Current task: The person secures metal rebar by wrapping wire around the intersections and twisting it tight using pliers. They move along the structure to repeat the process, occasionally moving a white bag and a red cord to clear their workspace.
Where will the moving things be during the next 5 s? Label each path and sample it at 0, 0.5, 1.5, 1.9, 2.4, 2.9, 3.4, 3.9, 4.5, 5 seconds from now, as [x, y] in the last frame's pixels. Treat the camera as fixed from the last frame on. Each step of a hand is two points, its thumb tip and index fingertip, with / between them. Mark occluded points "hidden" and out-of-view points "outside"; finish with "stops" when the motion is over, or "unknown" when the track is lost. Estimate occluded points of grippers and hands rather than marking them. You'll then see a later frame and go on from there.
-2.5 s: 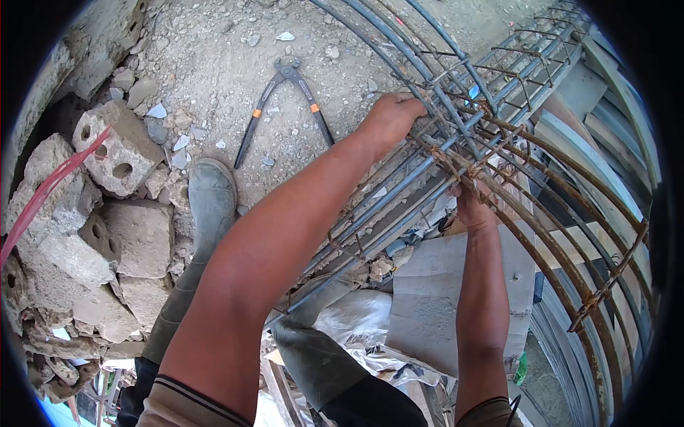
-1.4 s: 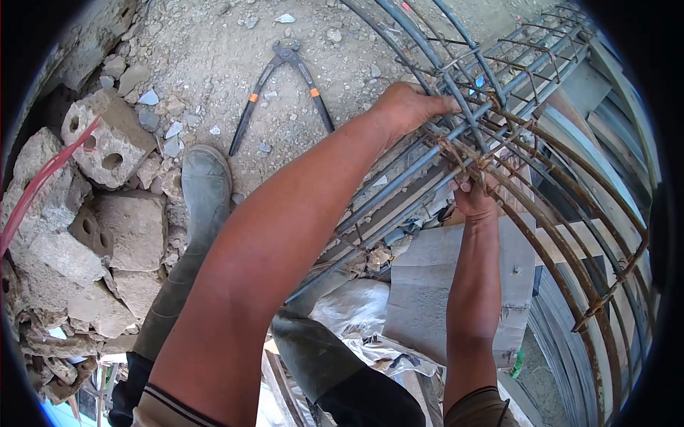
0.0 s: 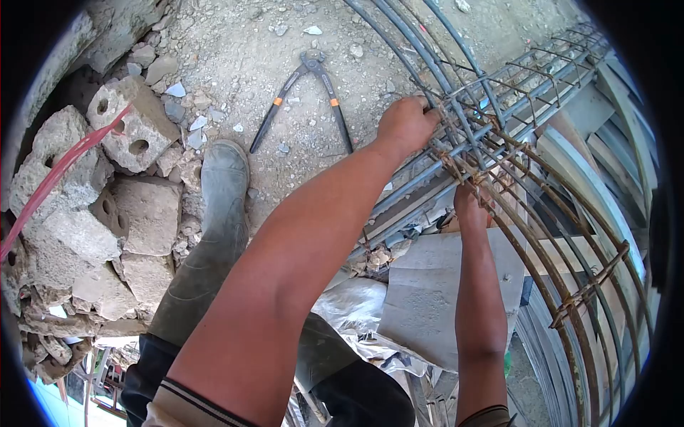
black pincer pliers with orange bands: [308, 81] [308, 81] [308, 81] [308, 81] [308, 81] [300, 88] [133, 114] hidden [33, 149] hidden
thin tie wire: hidden hidden [161, 148] [81, 205] hidden hidden hidden hidden hidden hidden
left hand: [437, 116]/[426, 115] [432, 104]/[414, 106] [149, 179]/[178, 172] [68, 252]/[95, 239] [71, 244]/[86, 233] [279, 110]/[264, 109] [116, 152]/[123, 164] unknown
right hand: [463, 179]/[464, 175] [447, 182]/[454, 165] [635, 288]/[648, 245] [601, 270]/[606, 242] [586, 291]/[596, 258] [545, 250]/[569, 206] [570, 255]/[565, 229] [616, 237]/[575, 230] [607, 198]/[568, 196] [610, 214]/[572, 195]

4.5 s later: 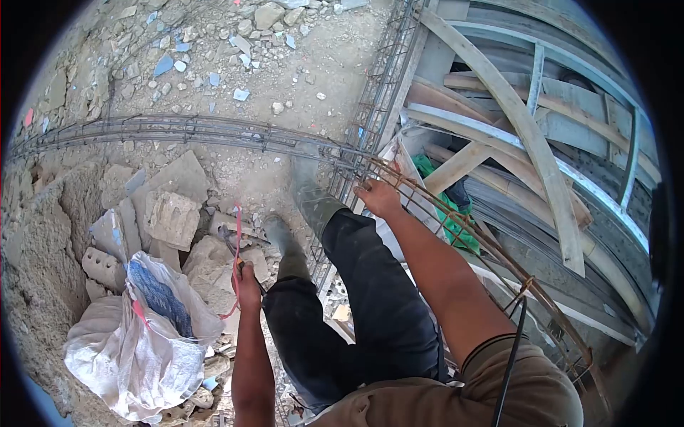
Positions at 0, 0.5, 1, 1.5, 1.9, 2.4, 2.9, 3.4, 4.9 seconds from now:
black pincer pliers with orange bands: [235, 246] [239, 235] [289, 258] [291, 197] [278, 189] stops
thin tie wire: hidden hidden hidden hidden [325, 227] [329, 165] hidden hidden hidden
left hand: [246, 260]/[248, 265] [253, 263]/[253, 256] [295, 287]/[297, 294] [290, 256]/[290, 258] [322, 231]/[321, 228] [326, 165]/[324, 163] [343, 160]/[342, 158] [343, 160]/[344, 155] [353, 172]/[350, 163]
right hand: [354, 191]/[366, 183] [355, 194]/[365, 184] [319, 265]/[315, 254] [302, 222]/[300, 215] [335, 230]/[334, 226] [371, 188]/[373, 179] [369, 174]/[368, 165] [366, 175]/[361, 167] [365, 171]/[362, 165]

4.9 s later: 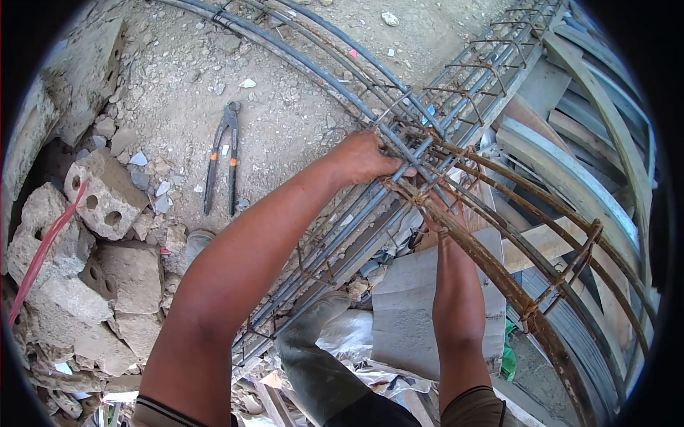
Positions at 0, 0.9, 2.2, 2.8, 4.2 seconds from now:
black pincer pliers with orange bands: [224, 149] [224, 149] hidden [273, 199] [338, 199]
thin tie wire: hidden [383, 150] [380, 170] [373, 159] [387, 162]
left hand: [404, 171]/[398, 154] [381, 149]/[372, 152] [374, 147]/[376, 157] [372, 147]/[350, 153] [378, 158]/[363, 152]
right hand: [422, 184]/[413, 173] [429, 229]/[427, 218] [214, 238]/[225, 225] [258, 207]/[280, 195] [341, 178]/[336, 171]

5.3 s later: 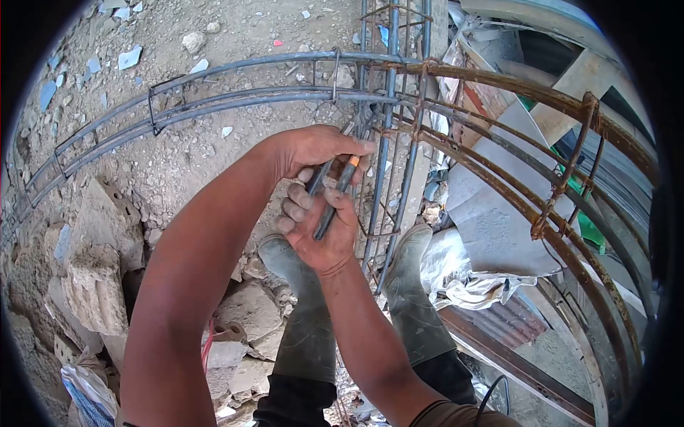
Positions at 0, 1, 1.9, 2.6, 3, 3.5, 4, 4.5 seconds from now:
black pincer pliers with orange bands: [342, 173] [339, 174] [323, 178] [340, 195] [332, 173] [333, 188] [335, 185] [342, 181]
left hand: [376, 148]/[359, 174] [375, 156]/[352, 171] [362, 156]/[349, 169] [369, 149]/[337, 141] [360, 147]/[343, 149] [361, 159]/[337, 149] [369, 158]/[342, 154] [367, 155]/[341, 154]
right hand: [326, 187]/[305, 180] [331, 181]/[315, 183] [316, 175]/[300, 177] [328, 189]/[319, 182] [315, 171]/[308, 168] [302, 175]/[303, 182] [308, 185]/[314, 182] [317, 197]/[329, 189]

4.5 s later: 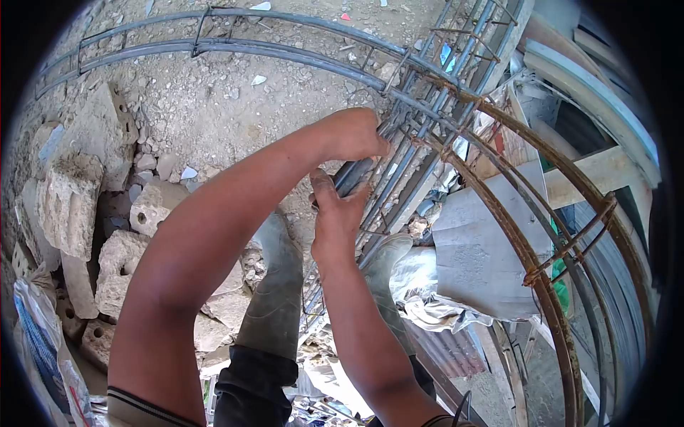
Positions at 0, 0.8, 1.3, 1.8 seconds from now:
black pincer pliers with orange bands: [357, 169] [354, 254] [358, 257] [451, 233]
left hand: [389, 154]/[363, 144] [340, 235]/[350, 237] [279, 293]/[281, 299] [350, 313]/[346, 313]
right hand: [330, 175]/[341, 172] [349, 299]/[368, 265] [356, 304]/[356, 276] [435, 271]/[455, 254]

